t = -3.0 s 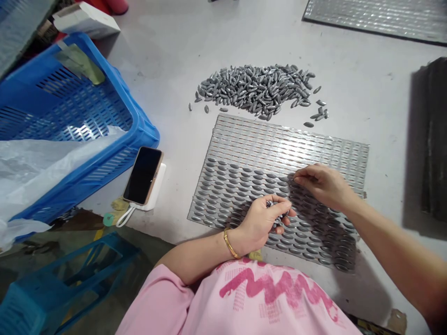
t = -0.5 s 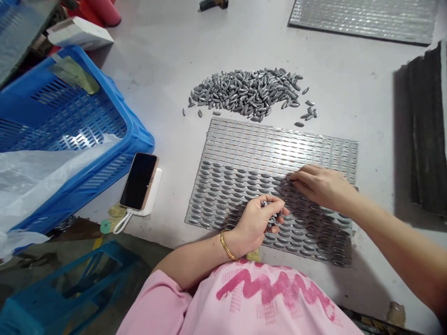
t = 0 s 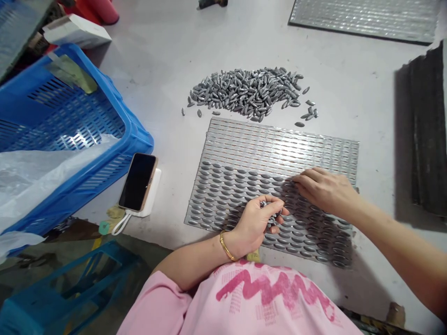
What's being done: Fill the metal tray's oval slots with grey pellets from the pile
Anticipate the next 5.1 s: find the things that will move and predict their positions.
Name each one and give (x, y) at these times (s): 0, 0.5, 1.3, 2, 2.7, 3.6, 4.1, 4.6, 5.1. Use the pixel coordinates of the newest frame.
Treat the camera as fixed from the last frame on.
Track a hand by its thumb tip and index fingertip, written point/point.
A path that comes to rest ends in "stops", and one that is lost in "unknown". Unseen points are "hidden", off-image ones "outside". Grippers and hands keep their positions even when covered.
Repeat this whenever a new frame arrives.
handful of grey pellets: (271, 215) (270, 214) (264, 214) (270, 220) (280, 230) (276, 211) (289, 217) (289, 215) (284, 217)
grey oval pellet: hidden hidden hidden hidden hidden hidden (302, 198) (305, 188) (291, 184)
left hand: (288, 204)/(279, 206) (286, 203)/(278, 205) (278, 202)/(271, 205) (284, 207)/(277, 207) (293, 224)/(291, 216) (293, 204)/(287, 197) (310, 203)/(302, 205) (305, 201)/(293, 205) (300, 206)/(290, 204)
right hand: (297, 184)/(295, 183) (293, 181)/(293, 184) (295, 182)/(299, 186) (296, 184)/(289, 184) (367, 201)/(367, 187) (314, 207)/(308, 193) (309, 210)/(302, 206) (311, 192)/(305, 192) (297, 184)/(295, 186)

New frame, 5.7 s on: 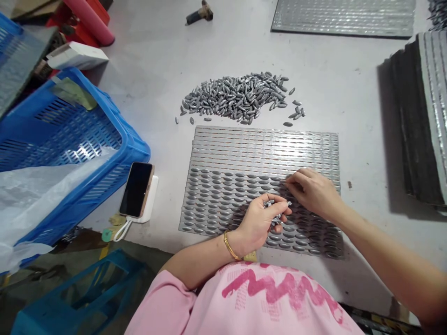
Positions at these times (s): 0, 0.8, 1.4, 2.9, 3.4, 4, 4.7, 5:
handful of grey pellets: (275, 216) (275, 206) (277, 213) (274, 208) (282, 210) (281, 210) stops
grey oval pellet: (288, 204) (288, 196) (293, 180) hidden hidden hidden hidden hidden
grey oval pellet: hidden hidden hidden (287, 197) (298, 198) (306, 185) (300, 184) (300, 185)
left hand: (291, 205)/(283, 205) (296, 202)/(285, 197) (286, 203)/(285, 198) (289, 198)/(280, 195) (300, 198)/(291, 199) (288, 193)/(294, 196) (285, 197)/(292, 195) (289, 199)/(286, 199)
right hand: (288, 183)/(289, 186) (294, 210)/(290, 201) (299, 182)/(294, 181) (292, 192)/(284, 187) (305, 201)/(300, 200) (315, 188)/(308, 189) (311, 188)/(303, 189) (310, 188)/(304, 191)

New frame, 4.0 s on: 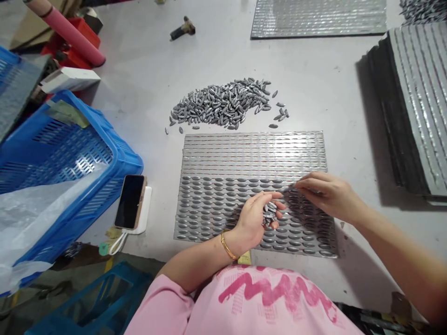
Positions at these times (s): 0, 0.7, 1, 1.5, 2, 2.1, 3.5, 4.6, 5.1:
handful of grey pellets: (270, 213) (270, 214) (271, 216) (271, 216) (271, 214) (272, 215) (279, 221) stops
grey oval pellet: hidden hidden hidden hidden hidden hidden (287, 199) (287, 181) (287, 182)
left hand: (275, 196)/(281, 198) (272, 199)/(280, 197) (276, 202)/(273, 201) (279, 200)/(276, 200) (275, 201)/(280, 199) (278, 202)/(276, 199) (294, 206)/(300, 205) (287, 207)/(285, 206) (288, 206)/(293, 202)
right hand: (302, 188)/(296, 190) (299, 188)/(292, 190) (298, 188)/(293, 192) (295, 186)/(291, 188) (303, 183)/(294, 183) (315, 180)/(304, 178) (302, 204)/(286, 203) (300, 181)/(290, 183) (300, 182)/(288, 185)

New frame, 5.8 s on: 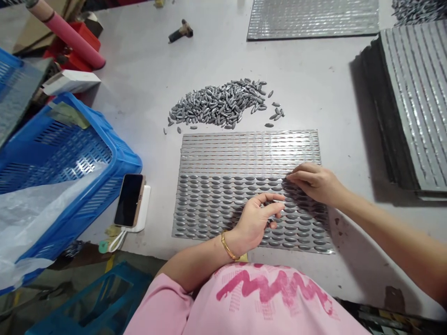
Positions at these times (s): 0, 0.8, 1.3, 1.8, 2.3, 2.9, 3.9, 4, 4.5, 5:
handful of grey pellets: (272, 214) (281, 216) (292, 219) (289, 219) (291, 219) (286, 219) (279, 215) (279, 215) (278, 205) (281, 211)
grey oval pellet: hidden (295, 200) (303, 196) (307, 202) (305, 190) (298, 182) (294, 179) hidden hidden hidden
grey oval pellet: hidden hidden hidden hidden hidden hidden hidden hidden (300, 198) (305, 179)
left hand: (289, 206)/(286, 201) (299, 208)/(296, 198) (306, 214)/(302, 191) (302, 204)/(301, 204) (301, 207)/(305, 206) (298, 210)/(301, 207) (294, 201)/(293, 200) (293, 200)/(293, 197) (304, 205)/(295, 203) (295, 197)/(289, 192)
right hand: (294, 178)/(288, 183) (298, 208)/(298, 207) (306, 202)/(309, 198) (314, 202)/(320, 200) (316, 198)/(307, 191) (304, 184)/(301, 186) (300, 181)/(301, 185) (304, 182)/(301, 182) (305, 207)/(300, 203) (312, 186)/(303, 186)

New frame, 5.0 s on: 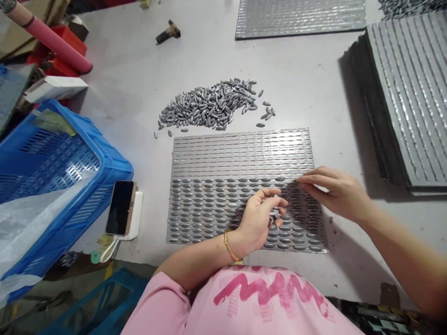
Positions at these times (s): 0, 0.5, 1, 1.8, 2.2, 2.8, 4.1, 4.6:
handful of grey pellets: (274, 215) (275, 217) (271, 217) (281, 215) (282, 220) (280, 217) (279, 209) (281, 218)
grey oval pellet: (296, 181) (288, 178) (287, 178) hidden hidden hidden hidden hidden
grey oval pellet: hidden hidden hidden (299, 209) (314, 183) (305, 182) hidden hidden
grey oval pellet: hidden hidden hidden hidden hidden hidden (300, 207) (304, 179)
left hand: (286, 200)/(281, 194) (290, 207)/(284, 202) (285, 210)/(277, 202) (310, 217)/(297, 215) (296, 218)/(292, 208) (299, 215)/(297, 211) (307, 212)/(295, 207) (290, 208)/(287, 202)
right hand: (304, 188)/(295, 188) (298, 182)/(290, 184) (297, 180)/(290, 182) (306, 214)/(300, 209) (320, 187)/(314, 187) (313, 185)/(308, 187) (307, 211)/(302, 212) (314, 182)/(303, 183)

